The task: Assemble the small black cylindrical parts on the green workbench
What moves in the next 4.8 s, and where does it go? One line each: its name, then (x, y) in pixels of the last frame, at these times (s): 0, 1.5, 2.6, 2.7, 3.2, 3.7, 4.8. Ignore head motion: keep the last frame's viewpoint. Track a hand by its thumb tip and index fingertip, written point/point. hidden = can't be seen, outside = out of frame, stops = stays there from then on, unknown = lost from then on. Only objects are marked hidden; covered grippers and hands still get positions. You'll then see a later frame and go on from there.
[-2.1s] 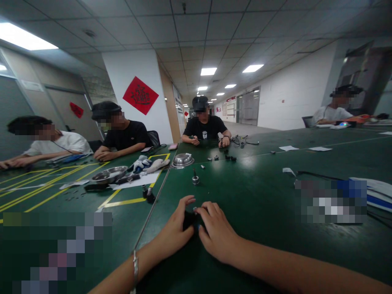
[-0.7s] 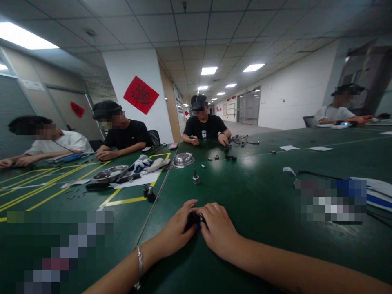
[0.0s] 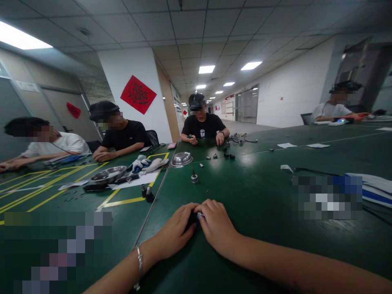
left hand: (192, 226)/(202, 209) (193, 226)/(199, 204) (191, 228)/(200, 209) (192, 228)/(200, 211) (197, 225)/(193, 221) (196, 232)/(198, 206) (197, 225)/(200, 206)
right hand: (202, 216)/(195, 215) (200, 219)/(190, 217) (195, 227)/(186, 226) (195, 226)/(186, 223) (196, 223)/(187, 220) (196, 223)/(189, 218) (198, 219)/(193, 204)

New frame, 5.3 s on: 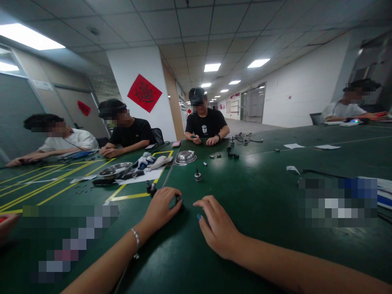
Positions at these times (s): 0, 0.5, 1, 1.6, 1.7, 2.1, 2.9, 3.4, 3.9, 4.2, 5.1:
black cylindrical part with metal tip: (173, 202) hidden hidden hidden hidden hidden (134, 199) stops
black cylindrical part with metal tip: (153, 190) (153, 190) (153, 190) (153, 190) (153, 190) (147, 196) (156, 195) (161, 198) (188, 211) (186, 211) (180, 207)
left hand: (180, 201)/(182, 197) (151, 190)/(151, 186) (143, 192)/(142, 181) (148, 193)/(150, 185) (150, 193)/(150, 185) (155, 194)/(155, 189) (163, 197)/(164, 191) (170, 198)/(173, 192) (194, 221)/(204, 200) (188, 219)/(198, 197) (189, 211)/(193, 196)
right hand: (203, 218)/(193, 206) (202, 226)/(191, 221) (202, 227)/(191, 223) (202, 227)/(191, 223) (202, 227)/(191, 224) (201, 228)/(191, 226) (202, 230)/(192, 228) (202, 231)/(191, 229) (201, 228)/(192, 221) (198, 229)/(192, 222) (205, 211)/(197, 205)

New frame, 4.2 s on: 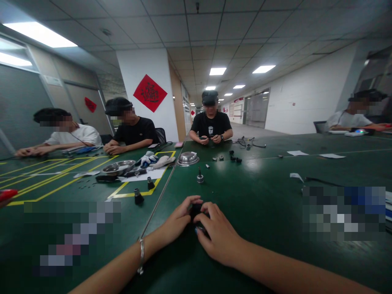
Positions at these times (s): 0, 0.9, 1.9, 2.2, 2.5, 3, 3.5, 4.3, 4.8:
black cylindrical part with metal tip: (195, 211) (191, 206) (194, 215) (194, 216) (190, 218) (190, 220) (189, 222) (193, 220) (194, 215)
left hand: (190, 221)/(201, 199) (191, 213)/(195, 197) (198, 224)/(202, 203) (197, 226)/(202, 204) (197, 231)/(202, 204) (197, 234)/(204, 215) (195, 235)/(203, 215) (196, 235)/(204, 213) (197, 225)/(204, 205)
right hand: (200, 231)/(194, 224) (207, 213)/(200, 207) (205, 215)/(198, 209) (203, 217)/(199, 210) (201, 221)/(197, 217) (199, 224)/(193, 219) (200, 225)/(187, 215) (200, 226)/(196, 216) (203, 221)/(197, 209)

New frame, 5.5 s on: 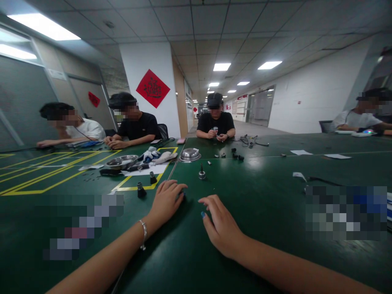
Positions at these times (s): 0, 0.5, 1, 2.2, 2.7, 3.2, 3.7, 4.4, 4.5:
black cylindrical part with metal tip: (182, 194) hidden hidden (147, 183) stops
black cylindrical part with metal tip: (153, 178) (153, 178) (158, 181) (166, 186) (167, 187) (181, 198) (192, 209) (182, 196) (183, 195)
left hand: (181, 193)/(186, 188) (150, 184)/(154, 172) (155, 183)/(159, 173) (164, 188)/(168, 185) (166, 189)/(169, 187) (184, 197)/(186, 188) (193, 215)/(201, 199) (183, 196)/(184, 192) (183, 196)/(186, 192)
right hand: (206, 216)/(198, 203) (205, 218)/(196, 207) (205, 218)/(194, 208) (203, 225)/(195, 223) (203, 229)/(194, 227) (203, 229)/(193, 226) (204, 222)/(196, 210) (201, 223)/(190, 214) (201, 223)/(192, 216)

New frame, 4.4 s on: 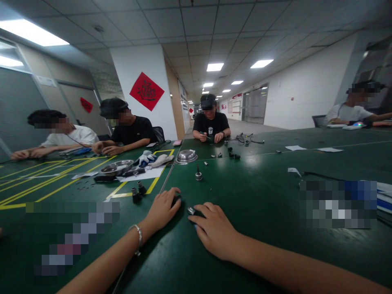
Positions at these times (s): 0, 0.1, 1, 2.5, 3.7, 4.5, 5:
black cylindrical part with metal tip: (176, 199) (177, 199) (190, 214) (189, 218) (167, 191) (151, 187) (151, 187)
left hand: (180, 199)/(181, 195) (180, 199)/(183, 194) (195, 220)/(197, 212) (196, 231)/(201, 215) (166, 193)/(170, 184) (137, 189)/(127, 181) unknown
right hand: (198, 226)/(187, 217) (198, 226)/(189, 219) (205, 214)/(198, 209) (196, 225)/(190, 204) (200, 223)/(191, 207) (199, 225)/(191, 215) (199, 226)/(190, 216)

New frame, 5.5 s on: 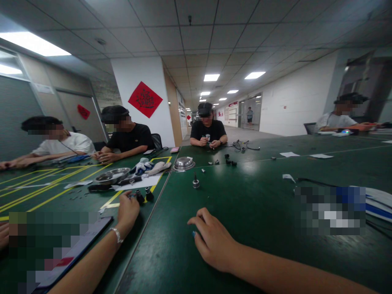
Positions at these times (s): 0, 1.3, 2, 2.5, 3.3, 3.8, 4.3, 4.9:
black cylindrical part with metal tip: (130, 197) (188, 217) (181, 217) (182, 215) (186, 223) (187, 226) (185, 229) (186, 229)
left hand: (133, 197)/(131, 192) (185, 214)/(190, 201) (186, 217)/(188, 215) (187, 217)/(189, 204) (192, 229)/(196, 215) (196, 239)/(202, 214) (195, 241)/(204, 218) (196, 241)/(202, 223)
right hand: (198, 236)/(187, 226) (199, 233)/(191, 217) (208, 232)/(195, 218) (204, 229)/(198, 218) (200, 225)/(191, 222) (196, 229)/(193, 223) (195, 232)/(185, 229) (194, 233)/(183, 227)

